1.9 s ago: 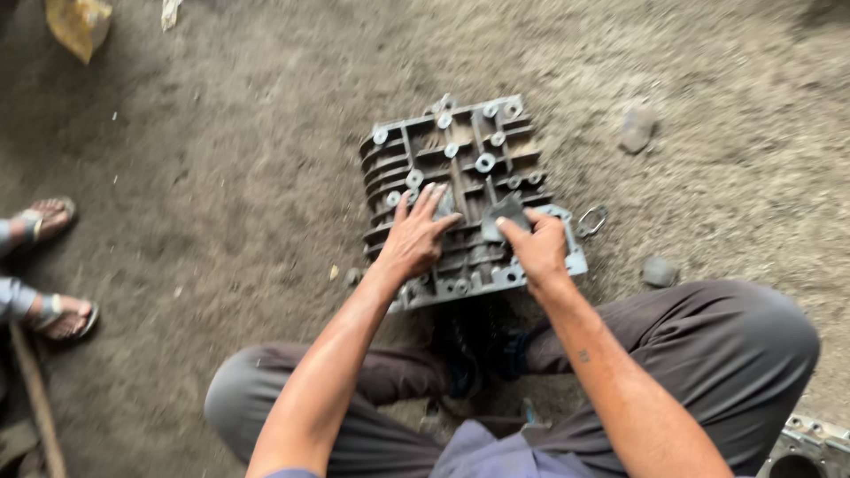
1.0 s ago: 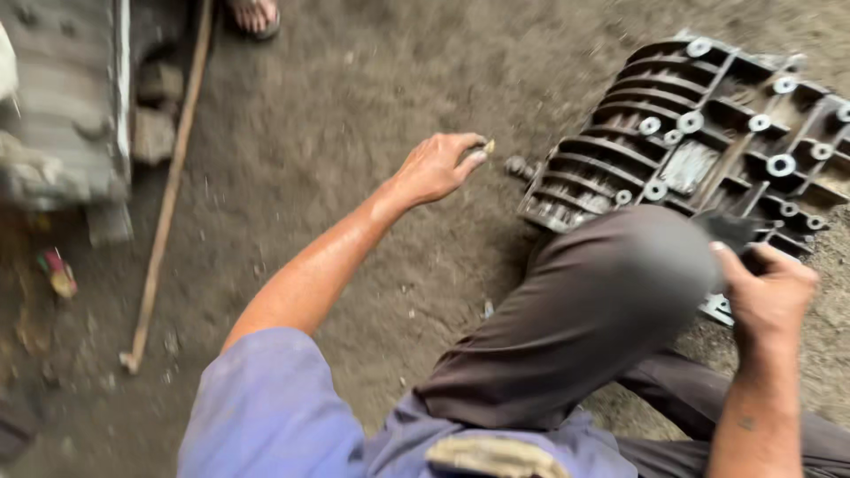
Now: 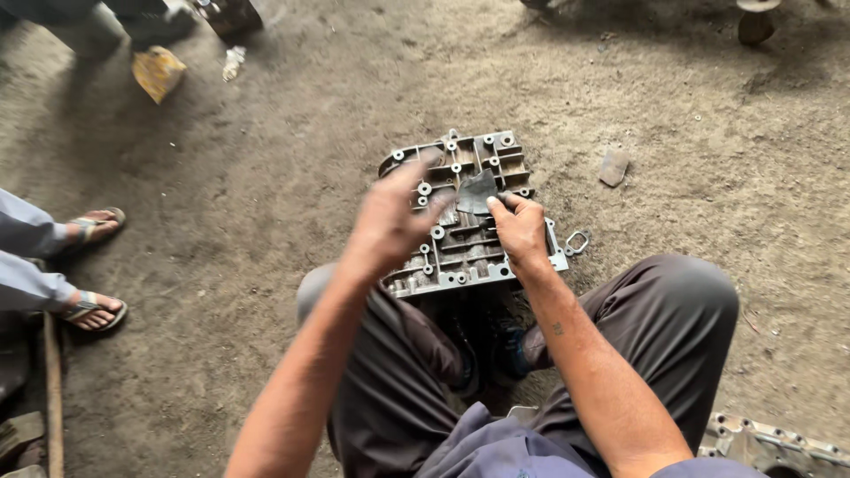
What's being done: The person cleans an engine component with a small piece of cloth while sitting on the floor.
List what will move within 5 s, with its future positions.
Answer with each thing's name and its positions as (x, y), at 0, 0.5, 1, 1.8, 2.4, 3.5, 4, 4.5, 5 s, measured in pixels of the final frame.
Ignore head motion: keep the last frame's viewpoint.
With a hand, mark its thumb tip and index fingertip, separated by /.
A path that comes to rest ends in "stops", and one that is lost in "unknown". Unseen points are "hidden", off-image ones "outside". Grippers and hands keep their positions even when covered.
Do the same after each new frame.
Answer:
small dark grey abrasive cloth: (477, 194) (468, 229) (465, 217) (419, 208) (426, 223) (427, 233) stops
left hand: (455, 197)/(438, 149) (450, 241)/(458, 223) (438, 230)/(445, 222) (418, 221)/(423, 210) (426, 242)/(430, 238) (423, 235)/(426, 239) (421, 241)/(421, 245) (423, 241)/(427, 243) (428, 238)/(431, 240)
right hand: (489, 198)/(482, 201) (478, 219)/(475, 221) (487, 203)/(484, 215) (467, 243)/(494, 218) (468, 244)/(495, 222) stops

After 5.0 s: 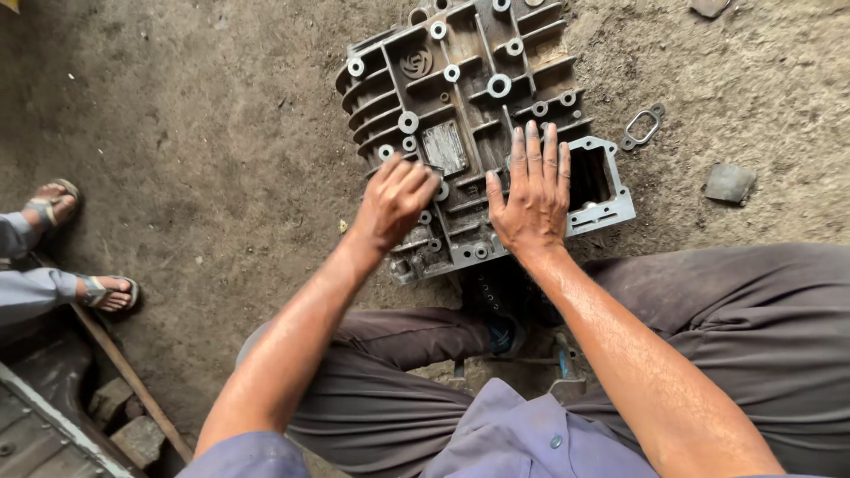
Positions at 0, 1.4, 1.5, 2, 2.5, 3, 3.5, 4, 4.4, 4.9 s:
small dark grey abrasive cloth: (428, 170) (423, 164) (428, 164) (447, 163) (454, 163) (448, 144) (447, 150) (441, 135) (440, 127) (439, 122)
left hand: (429, 172)/(434, 172) (409, 171)/(425, 159) (412, 177)/(429, 170) (426, 181)/(437, 159) (446, 167)/(462, 163) (431, 152)/(446, 149) (455, 168)/(456, 149) (450, 155)/(453, 143) (445, 152)/(447, 132) (446, 148)/(448, 130)

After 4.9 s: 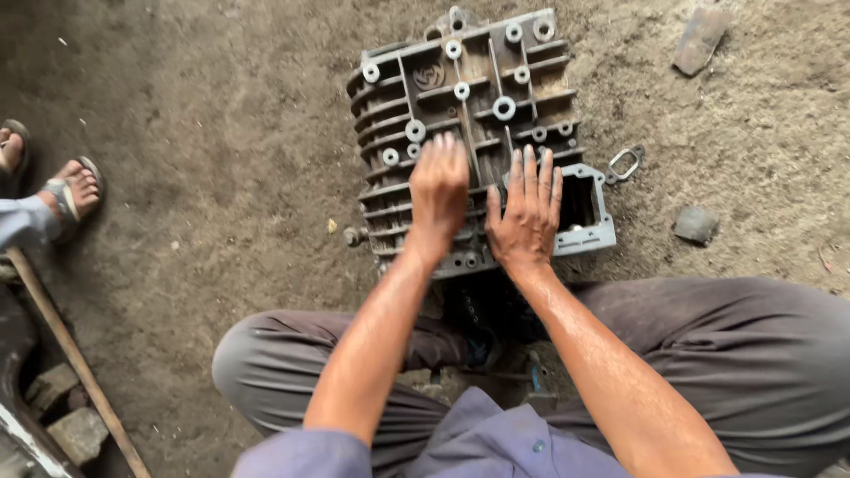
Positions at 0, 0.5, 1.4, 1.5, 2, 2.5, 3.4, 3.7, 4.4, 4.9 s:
small dark grey abrasive cloth: (446, 141) (454, 176) (450, 146) (448, 139) (459, 185) (422, 175) (478, 194) (457, 174) (440, 178) (436, 171)
left hand: (450, 166)/(454, 150) (464, 186)/(464, 176) (454, 161)/(460, 156) (447, 159)/(459, 154) (459, 199)/(472, 189) (423, 175)/(425, 159) (407, 185)/(389, 155) (402, 170)/(377, 143) stops
right hand: (493, 193)/(522, 157) (494, 191)/(525, 156) (497, 192)/(526, 156) (498, 194)/(527, 158) (500, 193)/(530, 155) (502, 191)/(531, 154) (479, 193)/(476, 188) (461, 176)/(459, 171) (446, 183)/(433, 176) (446, 173)/(427, 163)

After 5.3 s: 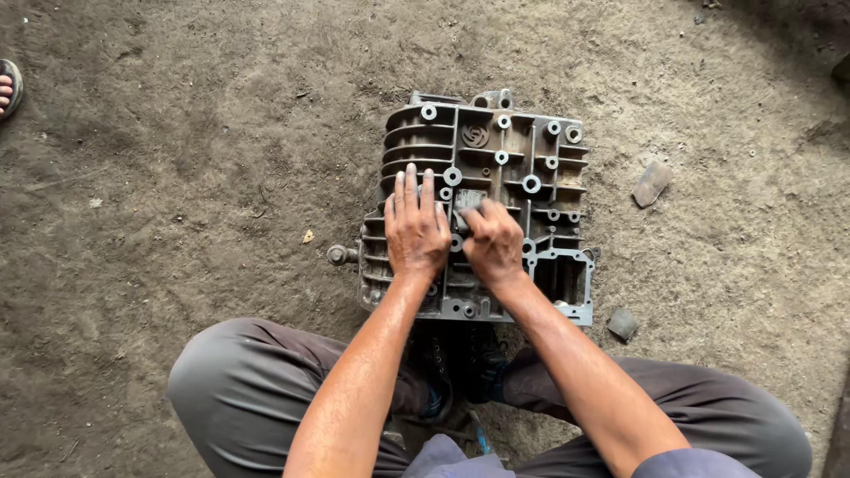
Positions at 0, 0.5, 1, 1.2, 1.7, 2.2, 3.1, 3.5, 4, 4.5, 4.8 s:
small dark grey abrasive cloth: (467, 215) (472, 189) (472, 200) (474, 198) (471, 196) (475, 210) (474, 229) (474, 217) (474, 197) (474, 219) (477, 199)
right hand: (476, 213)/(467, 208) (477, 197)/(469, 191) (480, 215)/(470, 209) (483, 204)/(473, 200) (478, 203)/(470, 197) (482, 222)/(468, 213) (477, 233)/(467, 226) (478, 214)/(472, 214) (482, 206)/(472, 202) (481, 229)/(472, 219) (481, 214)/(473, 206)

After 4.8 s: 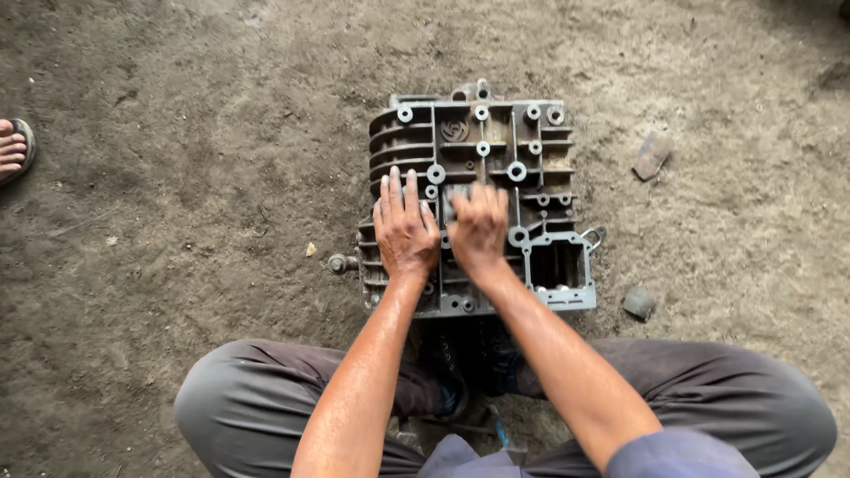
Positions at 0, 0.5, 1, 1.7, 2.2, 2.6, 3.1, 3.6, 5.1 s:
small dark grey abrasive cloth: (460, 198) (459, 199) (492, 186) (469, 199) (461, 189) (464, 196) (477, 206) (476, 197) (484, 220)
right hand: (465, 211)/(457, 204) (461, 202)/(455, 198) (491, 190)/(483, 179) (471, 204)/(463, 190) (457, 191)/(457, 186) (473, 209)/(455, 195) (487, 221)/(468, 197) (481, 213)/(468, 192) (488, 239)/(474, 210)

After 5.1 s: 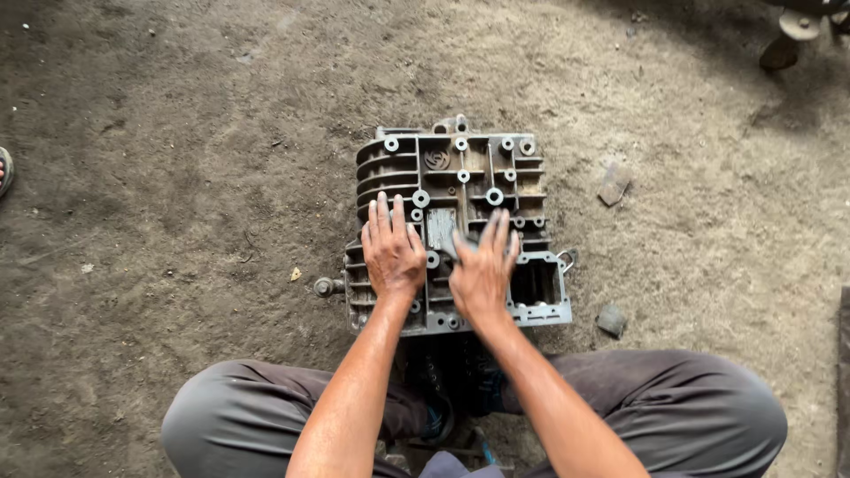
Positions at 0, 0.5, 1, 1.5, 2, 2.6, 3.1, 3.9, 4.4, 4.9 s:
small dark grey abrasive cloth: (464, 242) (459, 236) (460, 230) (453, 252) (443, 231) (452, 247) (496, 217) (489, 260) (495, 271) (494, 278)
left hand: (407, 225)/(392, 194) (406, 226)/(390, 195) (405, 227)/(389, 196) (407, 226)/(390, 194) (407, 226)/(391, 194) (408, 224)/(392, 192) (403, 221)/(390, 189) (412, 272)/(372, 250) (345, 285)/(353, 288) (369, 287)/(365, 283)
right hand: (468, 260)/(454, 233) (465, 249)/(450, 227) (465, 250)/(448, 228) (466, 261)/(442, 245) (456, 249)/(436, 224) (466, 262)/(442, 236) (492, 227)/(488, 213) (476, 273)/(484, 247) (493, 271)/(490, 261) (505, 267)/(493, 275)

